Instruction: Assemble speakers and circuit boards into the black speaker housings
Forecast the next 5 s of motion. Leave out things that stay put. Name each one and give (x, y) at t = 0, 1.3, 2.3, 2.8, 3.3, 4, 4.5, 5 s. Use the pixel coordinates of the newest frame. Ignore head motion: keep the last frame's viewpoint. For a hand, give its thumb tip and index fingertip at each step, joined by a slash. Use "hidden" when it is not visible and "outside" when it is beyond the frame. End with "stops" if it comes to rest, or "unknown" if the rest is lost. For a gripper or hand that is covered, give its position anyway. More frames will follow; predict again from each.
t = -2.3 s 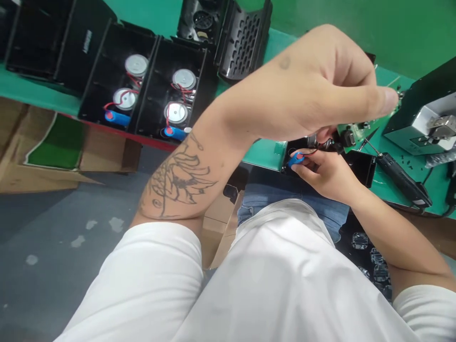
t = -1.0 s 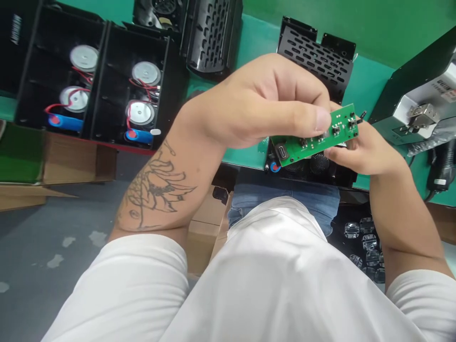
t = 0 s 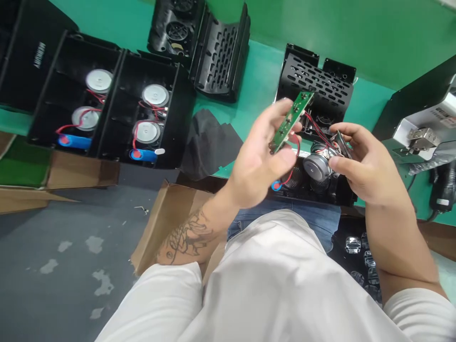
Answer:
green circuit board: (292, 122) (324, 144) stops
round silver speaker driver: (318, 166) (334, 171) (318, 188) (312, 178) (306, 169) (310, 172) stops
round silver speaker driver: (338, 152) (353, 167) (361, 190) (350, 176) (351, 181) (352, 184) (355, 184) (371, 174)
left hand: (297, 144)/(300, 115) (275, 112)/(284, 105) (305, 192)/(315, 180) (296, 180)/(296, 190) (301, 180)/(294, 183) (300, 170)/(287, 182) (295, 169)/(293, 179) (306, 173)/(309, 172)
right hand: (329, 160)/(324, 130) (345, 169)/(354, 148) (374, 178)/(354, 172) (365, 162)/(338, 155) (367, 168)/(338, 162) (371, 173)/(339, 161) (374, 171)/(342, 162) (393, 163)/(359, 152)

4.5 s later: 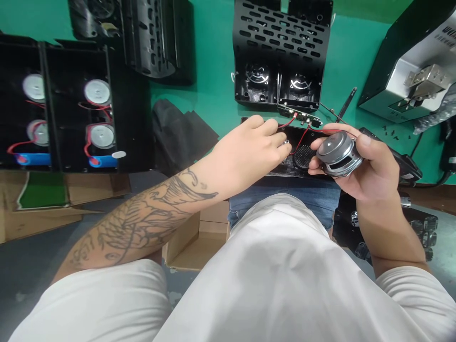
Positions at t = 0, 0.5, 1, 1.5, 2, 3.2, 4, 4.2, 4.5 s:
green circuit board: (300, 116) (300, 116) (300, 116) (300, 116) (300, 116) (300, 116) (300, 116) (314, 107) (299, 109)
round silver speaker driver: (286, 145) (287, 147) hidden hidden hidden hidden (302, 151) stops
round silver speaker driver: (339, 154) (351, 138) (345, 106) (350, 118) (318, 135) (341, 136) (337, 157) (352, 146) (351, 143)
left hand: (275, 149)/(275, 161) (284, 151)/(291, 149) (326, 153)/(312, 148) (328, 157)/(308, 153) (323, 151)/(328, 144) (299, 154)/(307, 155) (261, 79)/(279, 66) (290, 122)/(318, 107) (293, 125)/(312, 123)
right hand: (356, 133)/(324, 130) (374, 114)/(335, 111) (356, 69)/(319, 74) (368, 78)/(341, 88) (346, 112)/(312, 119) (398, 109)/(348, 112) (379, 150)/(329, 119) (416, 130)/(344, 106) (388, 119)/(333, 114)

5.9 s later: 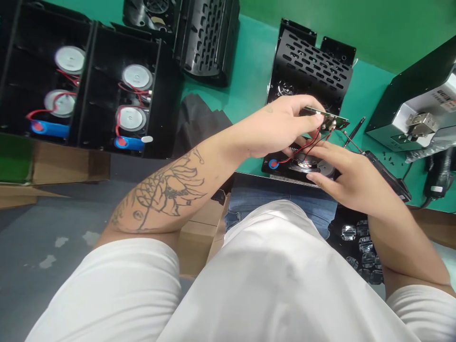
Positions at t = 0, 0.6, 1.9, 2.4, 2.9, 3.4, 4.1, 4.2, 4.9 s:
green circuit board: (325, 119) (316, 115) (306, 121) (312, 146) (320, 150) (326, 149) (325, 154) (325, 154) (322, 157)
round silver speaker driver: hidden hidden (316, 163) (322, 165) (327, 166) (325, 166) (328, 165) (327, 165) (324, 163)
left hand: (325, 120)/(326, 125) (324, 116)/(330, 122) (320, 127)/(326, 137) (295, 155)/(319, 148) (296, 167)/(309, 151) (298, 165)/(308, 155) (299, 161)/(302, 161) (297, 162)/(302, 161) (308, 167)/(301, 157)
right hand: (308, 172)/(300, 155) (313, 169)/(313, 151) (306, 168)/(309, 157) (303, 168)/(307, 159) (320, 172)/(325, 163) (321, 169)/(324, 161) (331, 172)/(327, 163) (331, 173)/(329, 165) (328, 175)/(327, 166)

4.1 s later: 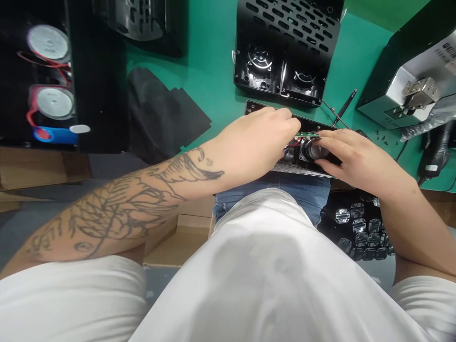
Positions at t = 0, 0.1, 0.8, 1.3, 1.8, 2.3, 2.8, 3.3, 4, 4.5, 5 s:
green circuit board: (305, 135) (304, 135) (298, 143) (295, 152) (289, 168) (297, 157) (297, 140) (295, 148) (293, 154) (293, 155) (298, 155)
round silver speaker driver: (289, 149) (288, 149) hidden hidden (280, 136) stops
left hand: (282, 146)/(285, 146) (280, 148)/(286, 146) (291, 152)/(284, 142) (285, 156)/(293, 149) (275, 168)/(278, 167) (282, 165)/(285, 146) (284, 137)/(279, 142) (274, 153)/(281, 145) (275, 159)/(279, 151) (273, 156)/(278, 152) (281, 172)/(277, 160)
right hand: (317, 156)/(314, 147) (316, 158)/(316, 149) (314, 160)/(314, 150) (308, 156)/(305, 146) (306, 170)/(304, 164) (303, 165)/(311, 154) (316, 139)/(309, 140) (315, 150)/(311, 150) (314, 153)/(309, 154) (313, 154)/(309, 155) (313, 151)/(309, 149)

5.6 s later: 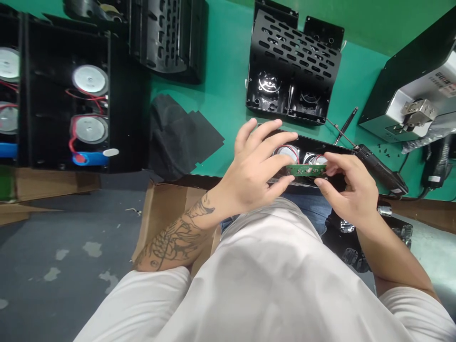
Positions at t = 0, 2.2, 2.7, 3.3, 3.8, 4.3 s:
green circuit board: (306, 170) (309, 180) (308, 178) (306, 175) (304, 175) (300, 176)
left hand: (290, 174)/(289, 170) (292, 180)/(300, 174) (288, 168)/(313, 153) (284, 178)/(291, 141) (284, 186)/(279, 166) (291, 183)/(283, 171)

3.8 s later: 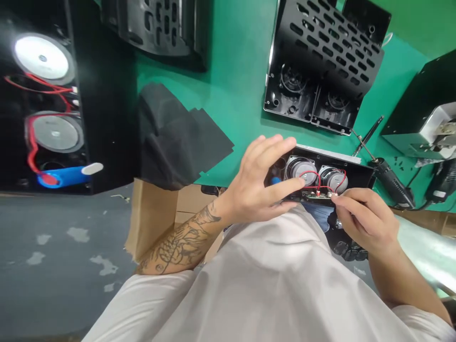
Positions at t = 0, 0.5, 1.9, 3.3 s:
green circuit board: (318, 195) (315, 197) (309, 193) (307, 196)
left hand: (294, 201)/(292, 180) (305, 204)/(295, 186) (299, 196)/(288, 183) (294, 197)/(289, 190)
right hand: (337, 197)/(334, 199) (333, 200)/(330, 201) (329, 198)/(320, 196) (329, 200)/(316, 198)

